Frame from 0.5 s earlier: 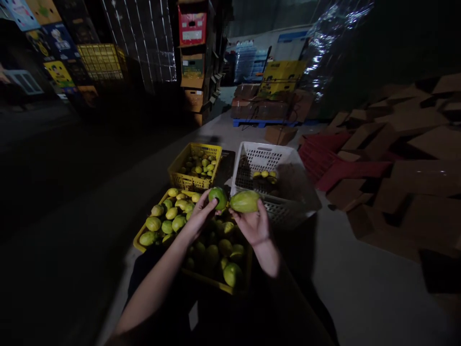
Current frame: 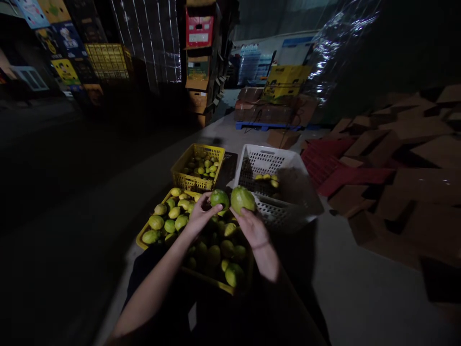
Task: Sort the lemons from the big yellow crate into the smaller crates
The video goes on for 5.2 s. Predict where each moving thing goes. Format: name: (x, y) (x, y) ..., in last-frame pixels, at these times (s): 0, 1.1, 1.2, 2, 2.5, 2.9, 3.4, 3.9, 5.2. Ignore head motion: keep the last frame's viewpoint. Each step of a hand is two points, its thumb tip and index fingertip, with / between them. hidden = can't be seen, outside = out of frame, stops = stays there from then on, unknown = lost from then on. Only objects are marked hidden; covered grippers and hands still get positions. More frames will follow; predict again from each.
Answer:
large oblong light green lemon: (243, 201) (247, 203) (246, 204) (240, 210) (246, 201) (244, 201) (238, 203) stops
left hand: (224, 204)/(218, 196) (231, 211)/(220, 193) (231, 211)/(219, 192) (217, 191)/(222, 205) (231, 212)/(220, 194) (216, 197)/(214, 190) (226, 201)/(223, 196) (216, 197)/(217, 196) (227, 206)/(218, 190)
right hand: (239, 206)/(241, 193) (236, 208)/(256, 198) (236, 208)/(255, 196) (244, 196)/(236, 204) (236, 207)/(256, 196) (244, 208)/(251, 197) (247, 199)/(240, 198) (244, 199)/(238, 200) (228, 209)/(245, 194)

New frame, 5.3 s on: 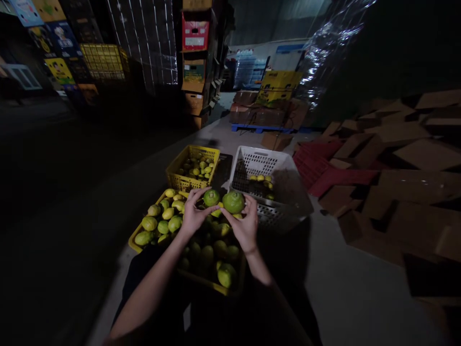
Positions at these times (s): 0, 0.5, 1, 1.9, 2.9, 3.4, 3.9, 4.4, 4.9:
large oblong light green lemon: (233, 202) (232, 200) (231, 197) (233, 198) (232, 212) (232, 218) stops
small dark green lemon: (211, 198) (208, 192) (207, 190) (202, 195) (199, 204) (200, 205) (200, 205) (201, 203) (198, 200)
left hand: (220, 206)/(211, 190) (211, 196)/(203, 188) (202, 193)/(204, 186) (199, 189)/(206, 189) (198, 192)/(208, 196) (198, 193)/(206, 195) (197, 194)/(203, 195) (197, 195)/(203, 195) (194, 192)/(199, 192)
right hand: (222, 208)/(240, 195) (224, 207)/(234, 193) (237, 203)/(237, 201) (236, 202)/(235, 196) unknown

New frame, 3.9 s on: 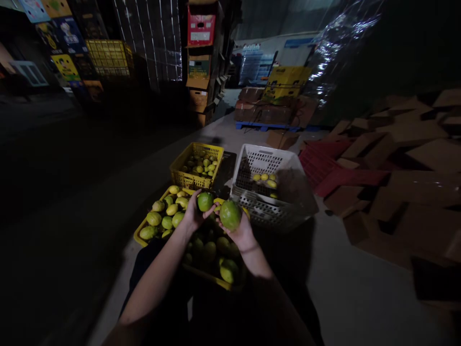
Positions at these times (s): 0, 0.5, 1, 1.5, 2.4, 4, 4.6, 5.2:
large oblong light green lemon: (230, 214) (232, 212) (234, 213) (231, 210) (235, 202) (234, 201) (235, 207) (244, 210)
small dark green lemon: (205, 202) (206, 200) (203, 197) (205, 196) (205, 190) (209, 191) (213, 199) (210, 199)
left hand: (202, 191)/(208, 192) (201, 191)/(207, 192) (199, 188)/(204, 189) (199, 190)/(211, 190) (213, 190)/(209, 190) (218, 191)/(210, 189) (209, 188)/(218, 189) (207, 189)/(214, 192)
right hand: (232, 202)/(222, 203) (239, 202)/(230, 203) (238, 202)/(235, 202) (235, 203)/(233, 201) (226, 204)/(233, 199) (229, 201)/(234, 196) (243, 195)/(235, 198) (253, 198)/(242, 201)

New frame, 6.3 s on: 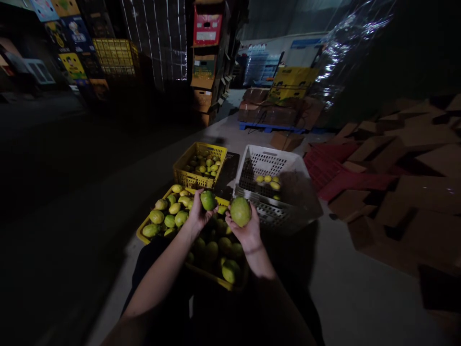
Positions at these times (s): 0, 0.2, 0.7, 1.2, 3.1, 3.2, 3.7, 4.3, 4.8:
right hand: (247, 200)/(237, 202) (244, 200)/(235, 202) (241, 206)/(235, 204) (244, 202)/(238, 202) unknown

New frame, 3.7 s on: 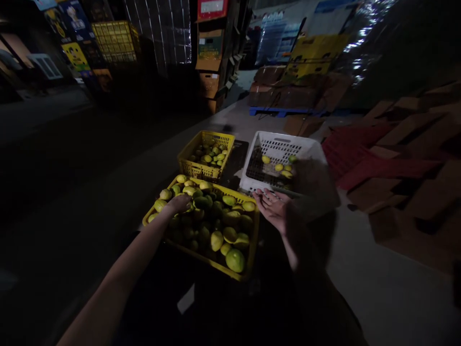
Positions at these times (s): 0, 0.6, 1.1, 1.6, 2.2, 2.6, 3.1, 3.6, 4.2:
round green lemon: hidden hidden (250, 204) (274, 207) (253, 200) (243, 207) (235, 209) stops
yellow lemon with green patch: hidden (204, 186) (204, 186) (206, 186) (217, 171) (198, 188) (206, 197) (210, 194) (210, 196)
left hand: (190, 206)/(191, 201) (212, 205)/(210, 196) (213, 201)/(213, 192) (209, 208)/(212, 196) (221, 176)/(213, 165) (194, 173)/(203, 172) (205, 182)/(209, 183) (207, 180)/(215, 179) (209, 178)/(214, 182)
right hand: (269, 194)/(265, 188) (275, 201)/(277, 197) (251, 192)/(249, 193) (276, 198)/(275, 197) (254, 187)/(252, 190) (246, 190)/(237, 195) (239, 193)/(233, 197) stops

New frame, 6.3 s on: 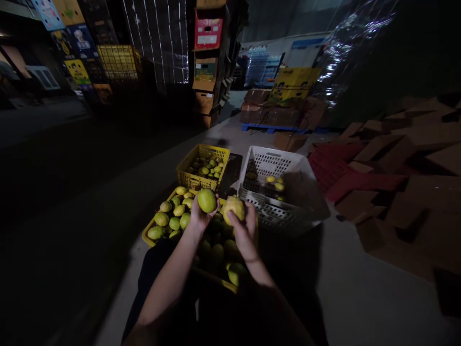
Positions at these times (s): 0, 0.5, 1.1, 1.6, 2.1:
round green lemon: (207, 200) (211, 210) (209, 221) (210, 210) (207, 202)
yellow lemon with green patch: (233, 210) (239, 220) (237, 229) (238, 220) (233, 220)
left hand: (202, 192)/(208, 189) (214, 195)/(217, 199) (220, 207)/(221, 213) (210, 196)/(215, 199) (203, 195)/(210, 193)
right hand: (227, 210)/(236, 202) (243, 201)/(236, 206) (237, 210)/(234, 217) (240, 201)/(234, 209) (235, 207)/(233, 210)

